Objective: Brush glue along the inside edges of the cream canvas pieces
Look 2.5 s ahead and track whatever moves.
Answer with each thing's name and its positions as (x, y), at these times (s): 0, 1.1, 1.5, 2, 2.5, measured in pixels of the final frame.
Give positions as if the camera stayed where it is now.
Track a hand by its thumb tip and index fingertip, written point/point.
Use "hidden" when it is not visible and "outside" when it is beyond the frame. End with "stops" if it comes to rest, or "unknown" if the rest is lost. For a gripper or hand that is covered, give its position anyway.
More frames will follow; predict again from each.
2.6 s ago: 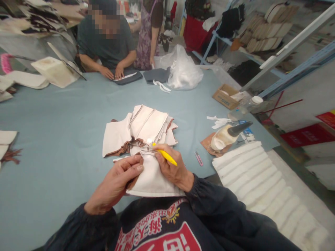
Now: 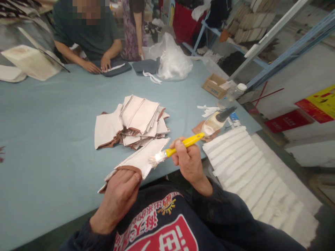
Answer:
yellow-handled glue brush: (177, 149) (175, 147) (158, 161) (137, 171) (91, 146)
cream canvas piece with brown trim: (139, 162) (155, 175) (144, 178) (125, 178) (102, 174)
left hand: (136, 175)/(139, 188) (139, 170)/(146, 165) (131, 171)/(138, 161) (108, 172)/(120, 157) (87, 168)/(100, 164)
right hand: (176, 141)/(171, 153) (169, 149)/(161, 151) (149, 160)/(144, 163) (129, 178)/(125, 176) (83, 151)/(82, 152)

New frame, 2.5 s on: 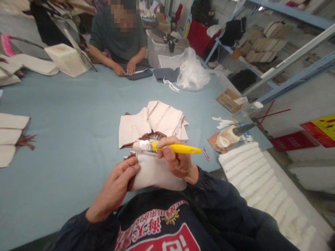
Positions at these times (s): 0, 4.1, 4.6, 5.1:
yellow-handled glue brush: (166, 147) (116, 149) (193, 152) (213, 147)
cream canvas piece with brown trim: (154, 172) outside stops
cream canvas piece with brown trim: (133, 128) (133, 128) (133, 125) (136, 120)
right hand: (162, 150)/(156, 151) (120, 140)/(119, 149) (198, 147)/(190, 151) (218, 143)/(207, 146)

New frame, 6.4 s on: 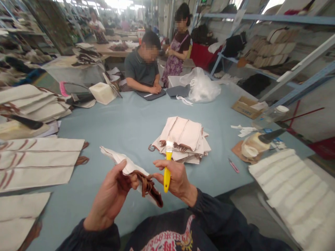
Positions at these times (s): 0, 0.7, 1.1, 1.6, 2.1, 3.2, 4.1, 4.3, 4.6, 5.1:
yellow-handled glue brush: (168, 166) (172, 169) (181, 165) (189, 160) (182, 162) (199, 174) (258, 164) (252, 169) (255, 170) (238, 169)
cream canvas piece with brown trim: (132, 174) (133, 164) (155, 182) (152, 184) (141, 193) (163, 187) (272, 169) (264, 175) (252, 180) (245, 183)
left hand: (133, 163)/(131, 170) (107, 162)/(99, 171) (82, 173)/(99, 173) (161, 200)/(164, 208) (154, 217)/(158, 223) (152, 194)/(155, 182) (222, 178)/(218, 169) (221, 184)/(219, 175) (215, 190)/(211, 176) (210, 190)/(204, 175)
right hand: (154, 176)/(156, 168) (163, 172)/(162, 171) (168, 167)/(166, 169) (181, 159)/(182, 162) (172, 162)/(173, 167) (217, 165)/(201, 173) (274, 152)/(254, 164) (256, 158)/(241, 169) (249, 164)/(235, 169) (238, 167)/(226, 173)

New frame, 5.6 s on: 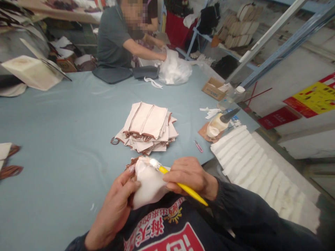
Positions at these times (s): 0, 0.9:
yellow-handled glue brush: (175, 180) (191, 166)
cream canvas piece with brown trim: (149, 183) (161, 181)
left hand: (145, 182)/(145, 163) (156, 183)/(158, 168)
right hand: (165, 188)/(162, 183) (179, 167)/(177, 173)

